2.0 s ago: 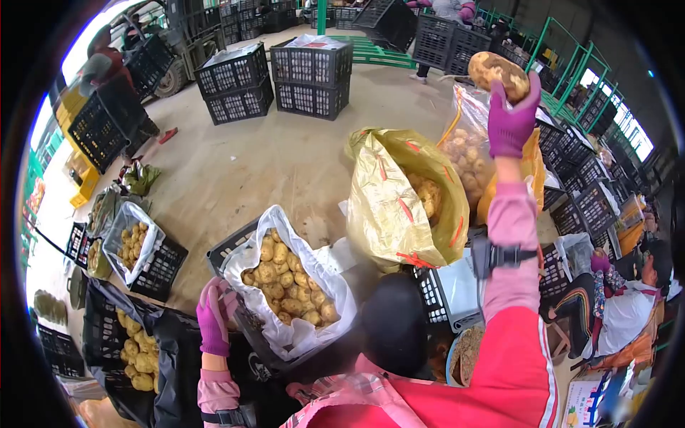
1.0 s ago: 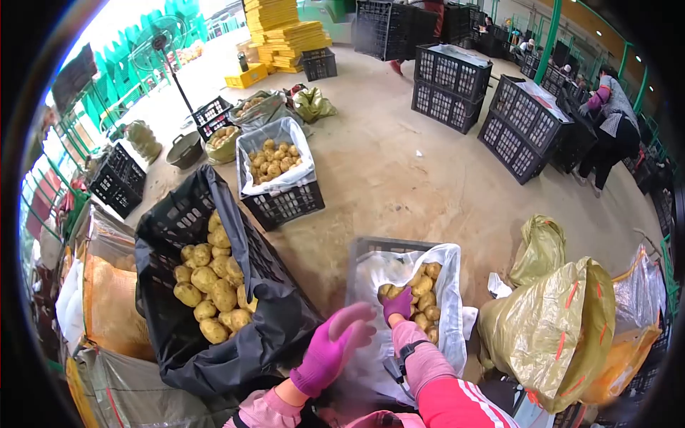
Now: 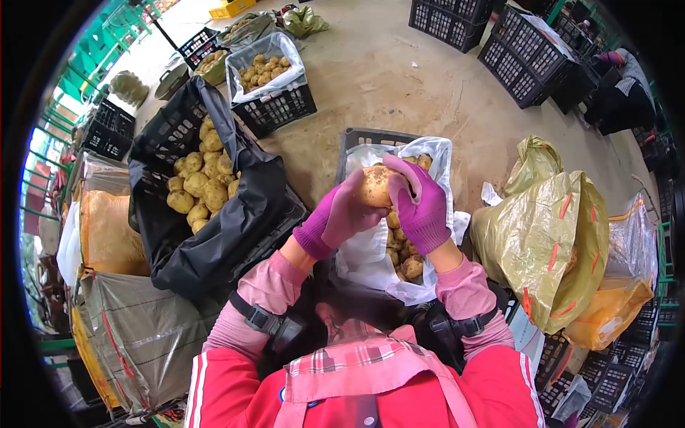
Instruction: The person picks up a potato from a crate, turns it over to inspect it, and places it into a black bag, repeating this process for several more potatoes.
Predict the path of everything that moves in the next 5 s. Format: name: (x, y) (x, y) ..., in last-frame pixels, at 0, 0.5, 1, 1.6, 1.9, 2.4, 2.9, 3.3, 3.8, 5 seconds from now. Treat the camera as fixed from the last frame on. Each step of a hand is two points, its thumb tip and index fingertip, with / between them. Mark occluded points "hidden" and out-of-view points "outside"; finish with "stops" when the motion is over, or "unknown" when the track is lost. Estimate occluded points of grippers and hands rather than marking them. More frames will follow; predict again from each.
large oval potato: (378, 186) (390, 178) (399, 188) (396, 184) (401, 183) (390, 189) (386, 183) (391, 186) (171, 184) hidden
left hand: (359, 175)/(383, 182) (387, 180)/(387, 159) (383, 180)/(397, 172) (376, 182)/(399, 180) (403, 190)/(396, 165) (382, 186)/(380, 168) (373, 184)/(376, 171) (382, 195)/(382, 162) (173, 191)/(151, 180) (362, 181)/(372, 178)
right hand: (391, 177)/(391, 159) (421, 164)/(412, 153) (430, 170)/(416, 167) (421, 173)/(411, 170) (428, 165)/(411, 159) (413, 174)/(393, 169) (389, 192)/(399, 159) (402, 180)/(401, 160) (408, 170)/(399, 165) (385, 189)/(372, 150)

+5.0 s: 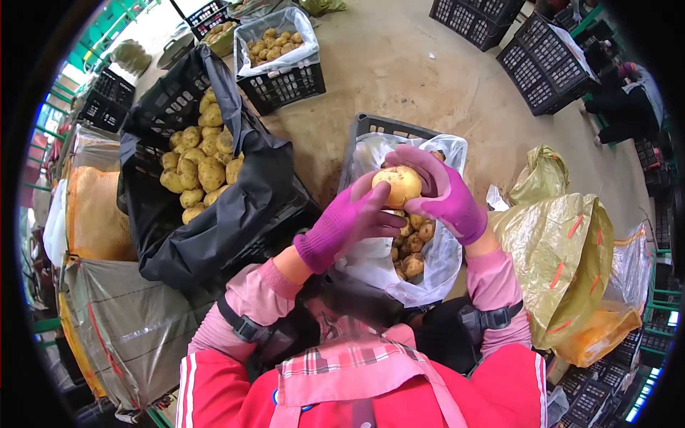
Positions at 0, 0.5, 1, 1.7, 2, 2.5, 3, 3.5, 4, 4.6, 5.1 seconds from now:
small pale potato: hidden hidden hidden (420, 197) (412, 193) (381, 199) (186, 227) hidden hidden hidden hidden
blemished yellow potato: hidden hidden hidden hidden hidden hidden (411, 224) (329, 263) (345, 321) (372, 315) (378, 290)
left hand: (387, 182)/(392, 177) (395, 177)/(392, 159) (385, 169)/(390, 157) (372, 206)/(382, 179) (372, 193)/(367, 168) (389, 199)/(398, 175) (174, 234)/(188, 180) (149, 302)/(177, 258) (323, 343)/(343, 274) (379, 334)/(369, 282) (376, 304)/(372, 267)
right hand: (414, 196)/(399, 148) (399, 207)/(406, 153) (400, 209)/(405, 157) (420, 205)/(426, 196) (409, 191)/(408, 183) (415, 225)/(420, 210) (403, 229)/(411, 211) (330, 291)/(337, 222) (356, 352)/(370, 268) (395, 298)/(372, 277) (386, 282)/(390, 262)

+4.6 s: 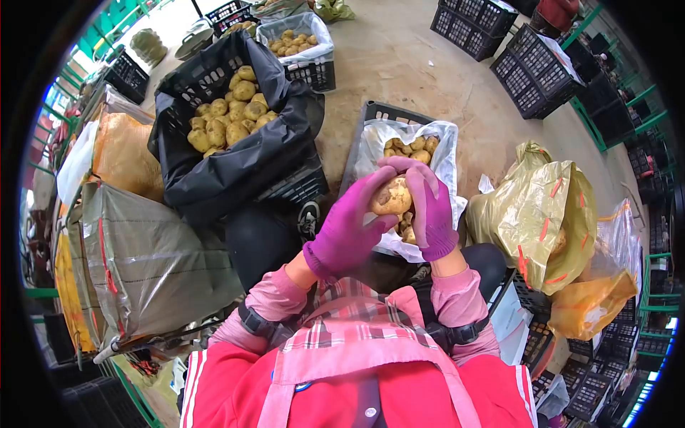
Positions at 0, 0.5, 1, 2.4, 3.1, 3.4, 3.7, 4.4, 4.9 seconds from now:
blemished yellow potato: (392, 196) (393, 189) (408, 190) (406, 191) (402, 198) (394, 217) (410, 199) (400, 197) (401, 199)
left hand: (397, 220)/(389, 166) (393, 196)/(390, 163) (403, 185)/(400, 168) (406, 183)/(404, 180) (401, 178)/(397, 177) (396, 196)/(401, 210) (401, 185)/(410, 188) (398, 212)/(393, 182) (398, 194)/(401, 181)
right hand: (410, 170)/(392, 163) (400, 182)/(401, 175) (406, 184)/(406, 177) (414, 176)/(414, 181) (411, 185)/(416, 194) (399, 192)/(409, 193) (409, 209)/(417, 170) (411, 197)/(415, 176) (429, 180)/(404, 175)

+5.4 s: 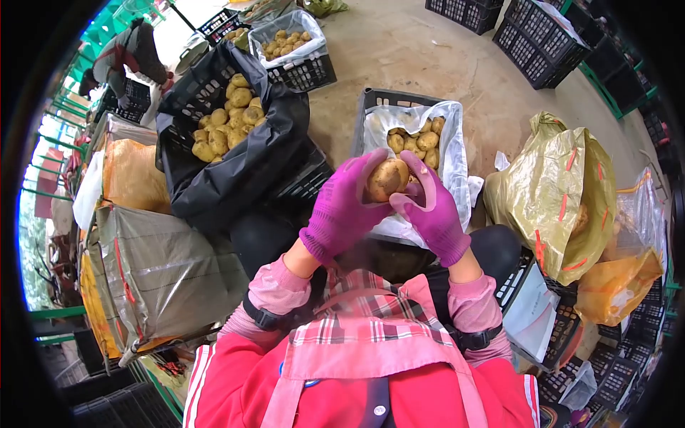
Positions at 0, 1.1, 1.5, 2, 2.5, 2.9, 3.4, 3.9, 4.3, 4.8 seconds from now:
blemished yellow potato: (387, 179) (401, 185) (401, 187) (314, 159) hidden hidden hidden hidden hidden hidden
left hand: (389, 202)/(383, 151) (391, 198)/(388, 163) (389, 201)/(386, 154) (295, 167)/(301, 138) (142, 212)/(117, 200) (366, 146)/(371, 123) (372, 143)/(373, 119) (395, 150)/(390, 120) (401, 135)/(398, 121) (375, 106)/(385, 113)
right hand: (393, 198)/(403, 159) (396, 209)/(407, 161) (401, 214)/(424, 146) (426, 178)/(424, 154) (435, 132)/(418, 145) (417, 171)/(424, 167) (418, 203)/(428, 196) (402, 133)/(398, 114) (410, 115)/(400, 118) (398, 122)/(403, 101)

